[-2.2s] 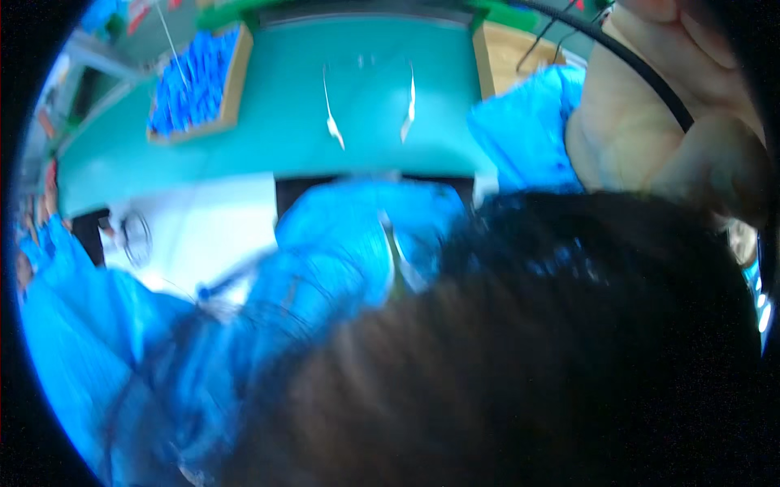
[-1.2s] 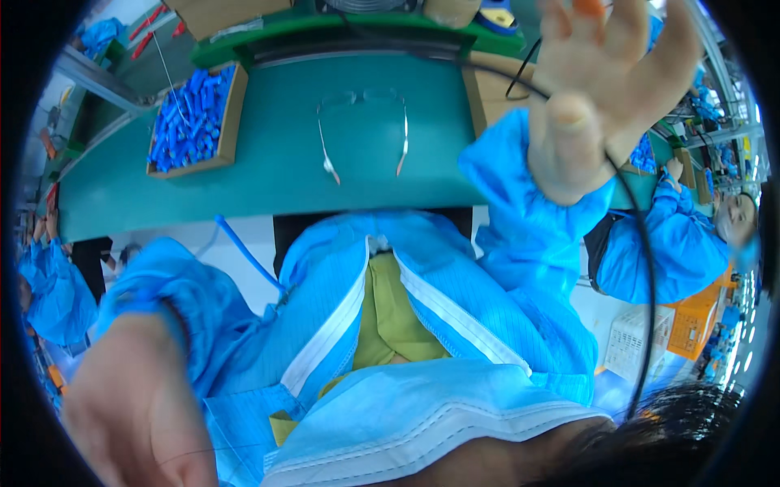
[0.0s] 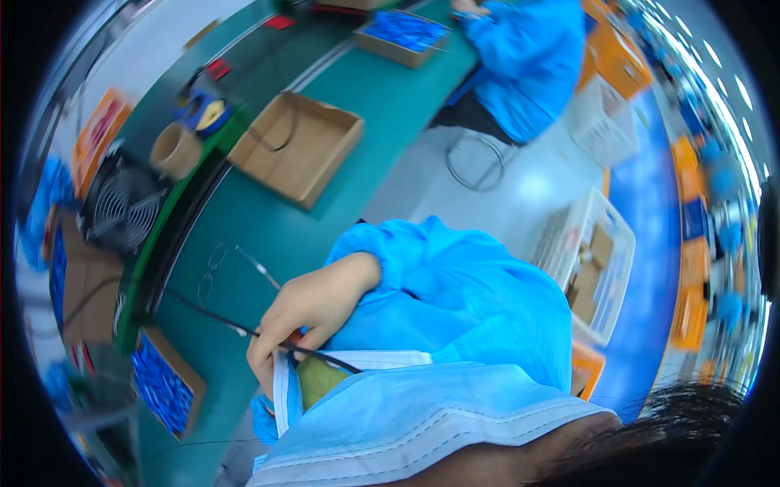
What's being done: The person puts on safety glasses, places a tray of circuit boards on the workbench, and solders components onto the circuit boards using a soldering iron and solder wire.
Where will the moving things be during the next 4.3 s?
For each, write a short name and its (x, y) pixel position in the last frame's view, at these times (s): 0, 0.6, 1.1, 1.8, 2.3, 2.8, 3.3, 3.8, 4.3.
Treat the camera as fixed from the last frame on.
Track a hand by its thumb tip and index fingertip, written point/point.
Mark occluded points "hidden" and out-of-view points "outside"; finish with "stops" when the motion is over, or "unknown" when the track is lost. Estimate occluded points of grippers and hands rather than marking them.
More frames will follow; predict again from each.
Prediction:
thick black cable: (262, 336) (265, 329) (275, 347) (270, 352) (298, 363) (260, 350) (248, 365) (215, 356) (192, 365)
left hand: (288, 325)/(289, 322) (294, 316)/(296, 315) (317, 314)/(317, 308) (308, 329)/(310, 325) (330, 342)/(325, 336) (231, 355)/(209, 349) (184, 350)/(173, 340) (188, 355)/(174, 352) (187, 360)/(171, 359)
right hand: (306, 361)/(265, 365) (296, 358)/(261, 354) (321, 340)/(293, 355) (311, 357)/(288, 352) (326, 373)/(292, 386) (296, 330)/(302, 346) (345, 338)/(344, 361) unknown

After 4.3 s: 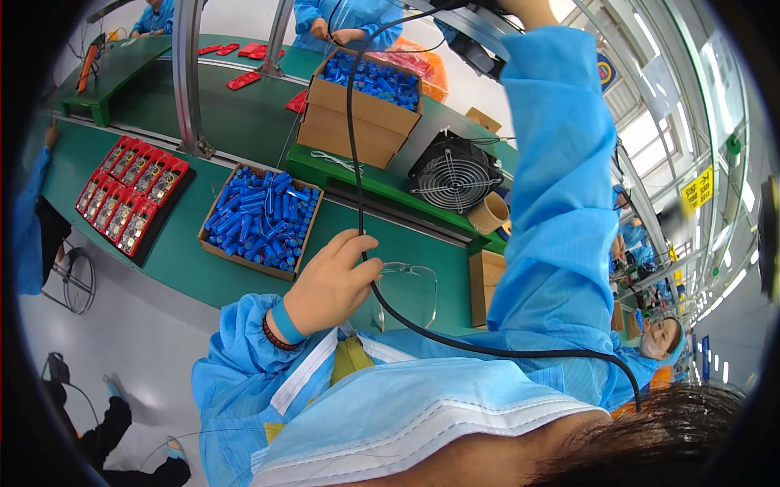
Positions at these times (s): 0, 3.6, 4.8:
thick black cable: (375, 290) (574, 293) (576, 315)
black pouch with straps: (478, 7) (638, 143) (614, 184)
left hand: (369, 279)/(377, 267) (556, 279)/(568, 265) (561, 306)/(589, 296)
right hand: outside (663, 142)/(678, 149) (629, 166)/(647, 152)

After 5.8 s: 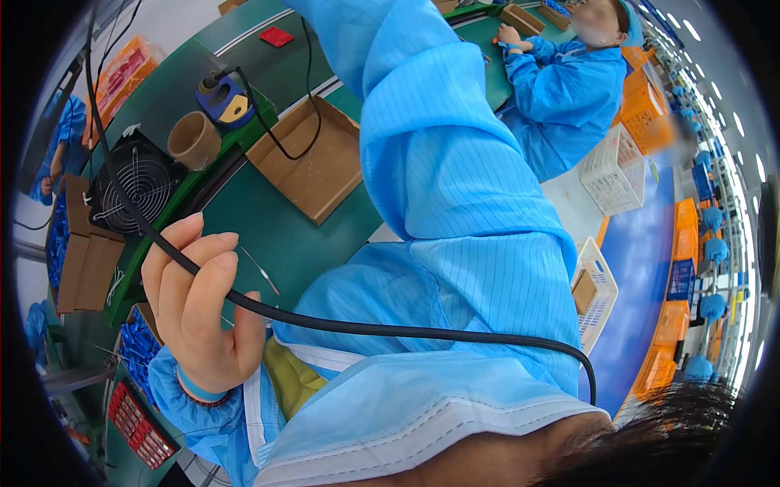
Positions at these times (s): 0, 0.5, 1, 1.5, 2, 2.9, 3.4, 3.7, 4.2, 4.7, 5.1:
thick black cable: (262, 310) (239, 298) (220, 276) (240, 260) (281, 204) (405, 90) (449, 100) outside outside (342, 81) (343, 206)
left hand: (239, 282)/(231, 247) (230, 270)/(208, 227) (214, 258)/(188, 195) (235, 251)/(221, 180) (294, 230)/(310, 156) (187, 377)/(153, 345) (176, 359)/(160, 338) (169, 355)/(159, 339) (171, 349)/(167, 335) (181, 347)/(176, 335) (217, 346)/(217, 336)

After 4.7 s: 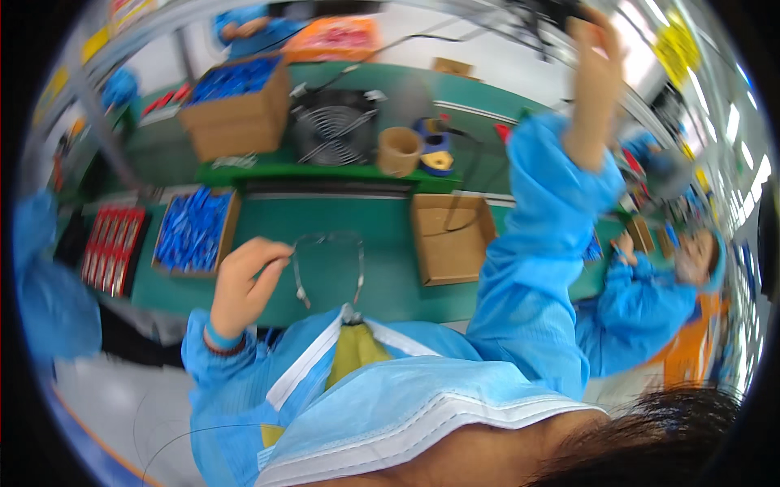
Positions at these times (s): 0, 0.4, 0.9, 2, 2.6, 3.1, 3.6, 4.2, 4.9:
metal-framed glasses: (328, 240) (328, 240) (328, 240) (328, 240) (328, 240) (326, 239) (298, 261) (284, 279) (289, 276)
thick black cable: (492, 183) (311, 308) stops
left hand: (279, 267)/(286, 255) (288, 294)/(293, 288) (289, 289)/(294, 285) (278, 264)/(283, 263) (287, 283)/(293, 266) (301, 279)/(304, 270) (269, 269)/(270, 262) (245, 283)/(249, 280) (249, 281)/(254, 279)
right hand: (579, 25)/(582, 17) (434, 300)/(419, 275) (447, 286)/(442, 282) (419, 293)/(415, 286) (383, 290)/(374, 272) (371, 268)/(361, 257) (353, 256)/(348, 253) (334, 265)/(329, 264) (338, 261)/(336, 260)

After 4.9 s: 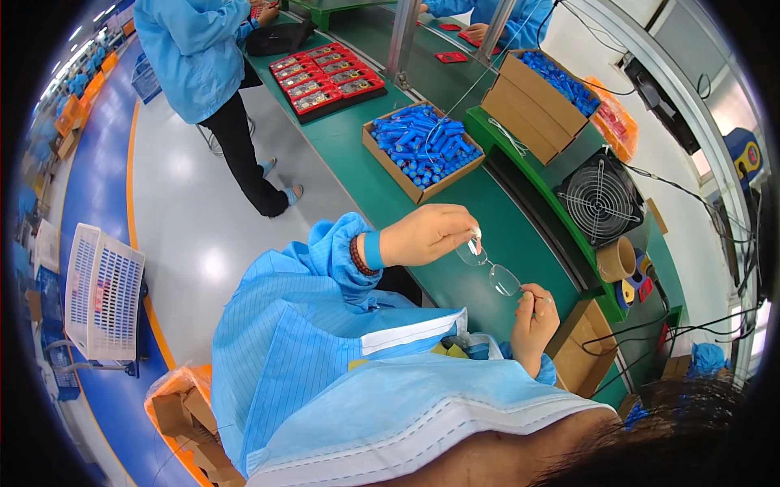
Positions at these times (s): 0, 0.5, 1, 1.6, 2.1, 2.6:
metal-framed glasses: (489, 264) (491, 267) (491, 269) (490, 267) (491, 276) (500, 291)
left hand: (468, 236)/(472, 239) (470, 237)/(474, 239) (471, 236)/(474, 240) (469, 235)/(472, 240) (454, 237)/(463, 225) (448, 242)/(450, 239)

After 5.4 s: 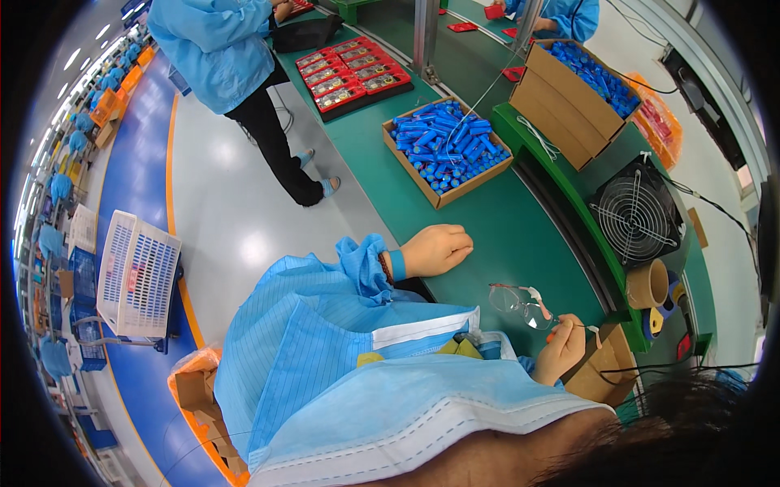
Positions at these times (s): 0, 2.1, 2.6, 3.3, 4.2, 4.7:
metal-framed glasses: (520, 306) (520, 303) (521, 303) (535, 295) (563, 380) (543, 471)
left hand: (468, 251)/(467, 250) (468, 252)/(467, 250) (467, 250)/(467, 249) (504, 254)/(515, 256) (439, 363)/(516, 330) (343, 318)/(373, 328)
right hand: (569, 319)/(559, 318) (567, 318)/(557, 318) (567, 316)/(558, 315) (572, 327)/(570, 331) outside/(581, 445) outside

